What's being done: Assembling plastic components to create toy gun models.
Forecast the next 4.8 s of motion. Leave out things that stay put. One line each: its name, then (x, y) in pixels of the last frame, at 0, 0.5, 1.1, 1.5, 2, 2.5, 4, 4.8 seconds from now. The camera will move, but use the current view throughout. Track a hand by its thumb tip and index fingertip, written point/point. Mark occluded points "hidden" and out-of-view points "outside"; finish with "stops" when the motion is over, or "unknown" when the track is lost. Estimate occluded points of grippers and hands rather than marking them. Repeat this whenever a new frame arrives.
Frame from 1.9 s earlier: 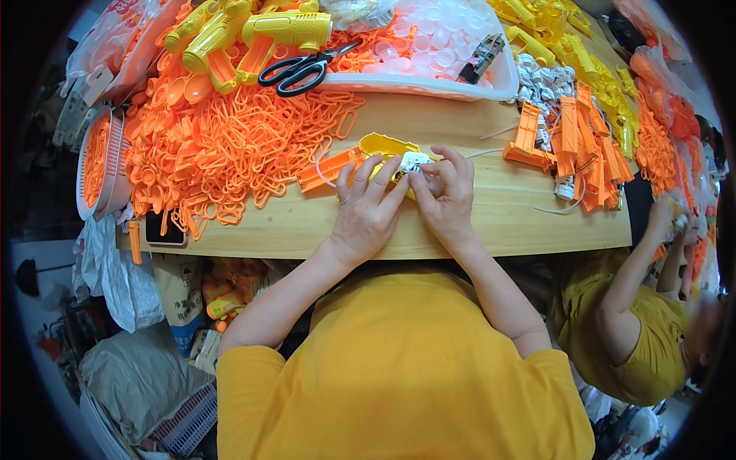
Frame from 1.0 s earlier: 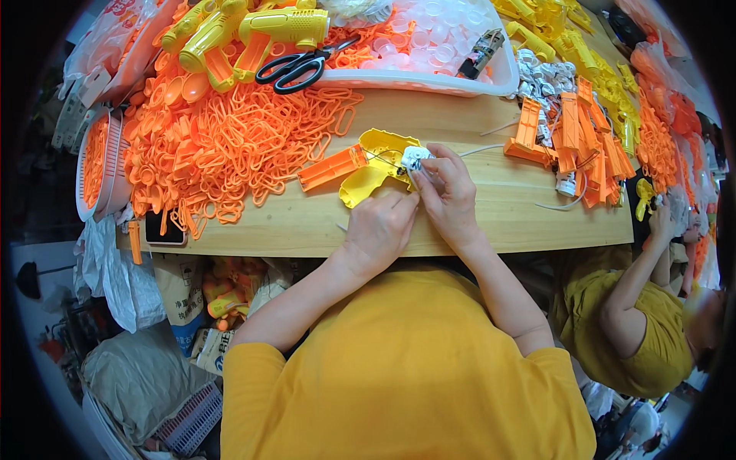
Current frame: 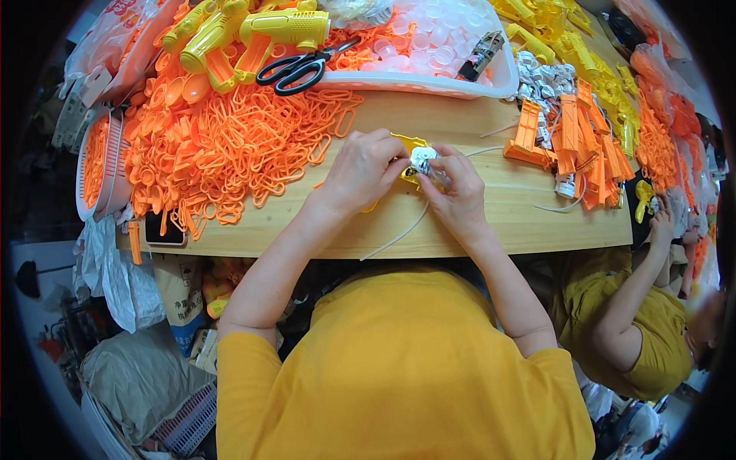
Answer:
yellow toy gun shell half: (405, 146) (411, 147) (411, 148) (385, 161) (398, 159) (400, 158) (381, 150) (381, 150)
orange battery compartment: (319, 185) (317, 190) (322, 183) (356, 167) (381, 154) (386, 157) (374, 171) (374, 171)
left hand: (403, 165)/(400, 159) (399, 157)/(399, 159) (395, 156)/(390, 151) (361, 177)/(355, 144) (382, 164)/(374, 137) (383, 167)/(378, 139) (208, 163)/(176, 181) (186, 161)/(160, 169)

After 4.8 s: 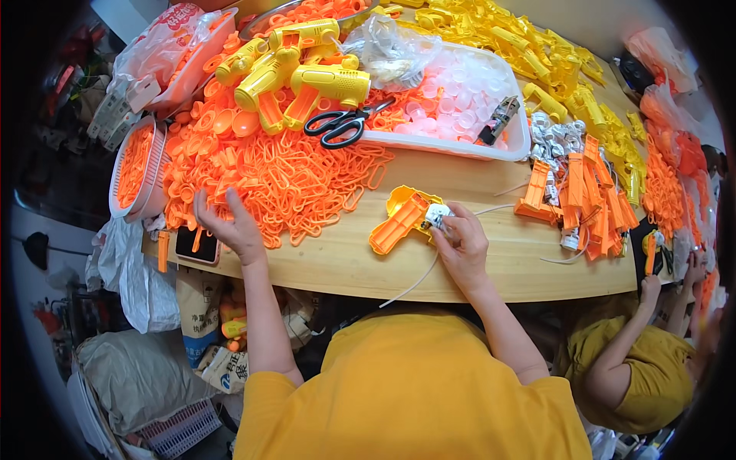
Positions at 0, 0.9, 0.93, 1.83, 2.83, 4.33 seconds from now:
orange battery compartment: (398, 224) (398, 224) (398, 224) (398, 224) (398, 224) (415, 235)
white motor unit with tube: (437, 216) (438, 216) (438, 215) (436, 216) (438, 212) (436, 178)
orange ring trigger: hidden (384, 107) (387, 110) (415, 234) hidden (419, 204)
black battery pack tester: (498, 121) (498, 121) (498, 121) (498, 121) (498, 121) (406, 149)
left hand: (232, 189)/(206, 190) (389, 110)/(381, 102) (390, 113)/(382, 103) (408, 243)/(412, 237) (445, 197)/(442, 182) (430, 159)/(413, 163)
right hand: (436, 230)/(448, 219) (436, 231)/(447, 221) (437, 231)/(448, 221) (435, 230)/(447, 218) (435, 226)/(447, 214) (428, 245)/(439, 239)

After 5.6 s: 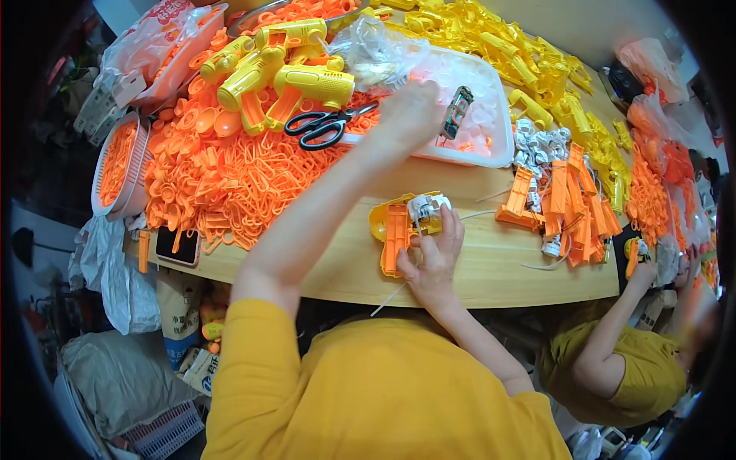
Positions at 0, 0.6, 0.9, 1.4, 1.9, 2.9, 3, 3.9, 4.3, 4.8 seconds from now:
yellow toy gun shell half: (391, 222) (391, 222) (391, 222) (391, 222) (391, 222) (391, 222) (391, 222) (380, 200) (365, 218) (365, 218)
orange battery compartment: (396, 239) (381, 211) (381, 211) (381, 211) (381, 211) (381, 211) (381, 211) (380, 203) (366, 228) (366, 228)
white motor unit with tube: (428, 208) (428, 208) (428, 208) (428, 208) (428, 208) (428, 208) (428, 208) (415, 192) (406, 219) (406, 219)
black scissors: (328, 125) (340, 122) (332, 144) (360, 300) (366, 298) (339, 124) (340, 122) (326, 128) stops
translucent round cap: hidden hidden hidden hidden hidden hidden hidden (471, 186) (431, 236) (429, 241)
left hand: (439, 108)/(428, 99) (336, 123)/(328, 110) (322, 155)/(310, 138) (352, 326)/(355, 302) (365, 319)/(363, 303) (329, 129)/(335, 118) (328, 129)/(333, 118) (393, 254)/(389, 252) (396, 272)/(398, 263) (414, 245)/(411, 241)
right hand: (406, 251)/(419, 245) (403, 231)/(418, 227) (404, 252)/(413, 252) (405, 270)/(414, 270) (407, 270)/(415, 270) (483, 119)/(484, 112) (483, 119)/(483, 113) (478, 187)/(476, 187) (443, 239)/(440, 236) (440, 246)/(441, 244)

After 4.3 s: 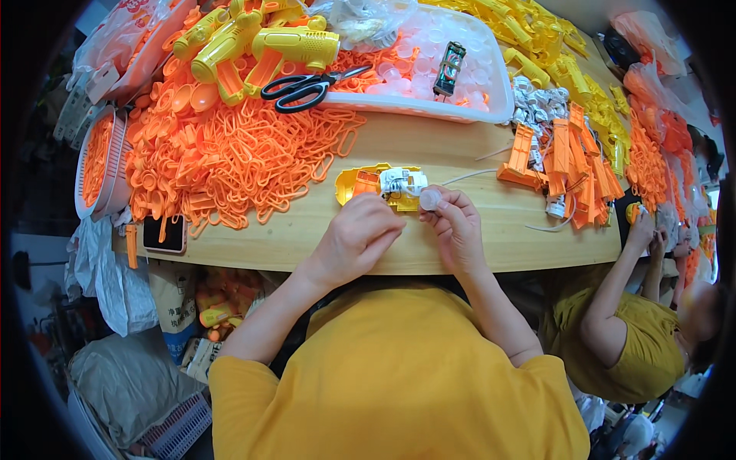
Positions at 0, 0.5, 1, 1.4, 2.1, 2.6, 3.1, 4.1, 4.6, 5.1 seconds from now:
yellow toy gun shell half: (362, 182) (362, 182) (362, 182) (362, 182) (362, 182) (362, 182) (362, 182) (363, 176) (358, 172) (341, 182)
white motor unit with tube: (403, 182) (403, 182) (403, 182) (403, 182) (403, 182) (403, 182) (403, 182) (395, 175) stops
translucent round cap: (430, 199) (428, 204) (423, 202) (423, 201) (409, 222) (408, 223) (406, 224) (393, 198) (406, 188) (412, 183)
left hand: (395, 239)/(397, 230) (413, 209)/(410, 205) (412, 209)/(411, 203) (413, 206)/(415, 198) (404, 229)/(413, 206) (406, 224)/(410, 213) (403, 228)/(410, 206) (385, 207)/(390, 184) (396, 200)/(406, 184) (398, 195)/(409, 191)
right hand: (443, 202)/(439, 199) (441, 209)/(441, 207) (435, 212)/(436, 208) (432, 213)/(434, 208) (417, 226)/(415, 218) (408, 225)/(409, 226) (423, 226)/(428, 229) (424, 207)/(405, 175) (419, 197)/(400, 170) (413, 194)/(399, 170)

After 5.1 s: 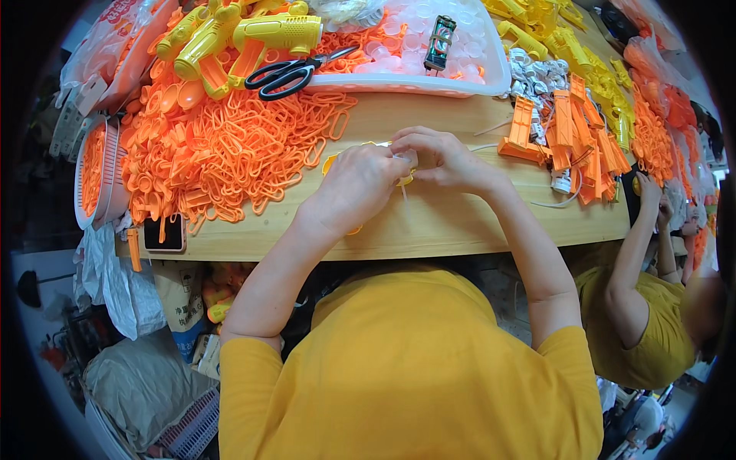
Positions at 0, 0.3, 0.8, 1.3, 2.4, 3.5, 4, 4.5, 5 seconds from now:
yellow toy gun shell half: (331, 164) (329, 165) (343, 166) (365, 160) (361, 153) hidden hidden hidden hidden
orange battery compartment: (346, 166) (346, 166) (350, 183) (354, 198) (365, 162) (363, 194) stops
white motor unit with tube: (387, 151) (386, 153) (385, 156) (387, 157) (415, 155) (415, 155) (415, 155) hidden hidden
translucent round cap: (407, 161) (408, 161) (404, 171) (411, 176) (411, 176) (411, 176) (411, 176) hidden hidden
yellow vented toy gun shell half: hidden hidden hidden hidden (544, 14) (423, 132) (379, 153) (393, 163) (393, 162)
left hand: (394, 175)/(406, 170) (393, 177)/(401, 173) (394, 189)/(404, 181) (364, 186)/(366, 162) (382, 206)/(385, 180) (399, 182)/(376, 132) (376, 172)/(358, 130) (389, 181)/(386, 141) (390, 184)/(387, 145)
right hand: (411, 173)/(395, 149) (411, 175)/(395, 149) (412, 182)/(394, 156) (415, 180)/(392, 152) (532, 29)/(545, 34) (476, 120)/(493, 105) (449, 149)/(459, 133) (450, 169)/(447, 159) (447, 165)/(442, 157)

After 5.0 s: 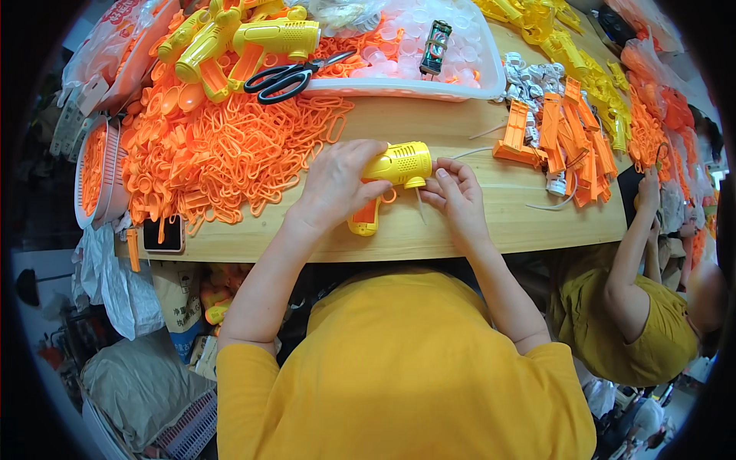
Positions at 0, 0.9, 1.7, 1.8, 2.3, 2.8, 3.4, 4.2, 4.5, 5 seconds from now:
yellow vented toy gun shell half: (389, 166) (398, 195) (408, 189) (412, 190) (407, 194) (410, 195) (409, 209) (410, 208) (415, 219) (416, 215)
left hand: (386, 187)/(383, 149) (350, 165)/(369, 170) (408, 217)/(386, 182) (410, 219)/(388, 186) (409, 225)/(377, 182) (412, 226)/(380, 186) (416, 240)/(383, 194) (407, 238)/(381, 186) (411, 251)/(396, 198) (406, 224)/(406, 200)
right hand: (442, 168)/(437, 161) (410, 208)/(429, 162) (444, 175)/(462, 179) (443, 178)/(458, 182) (428, 185)/(466, 154) (437, 188)/(463, 187) (434, 190)/(461, 199) (427, 240)/(439, 157) (426, 250)/(435, 189) (416, 243)/(434, 185)

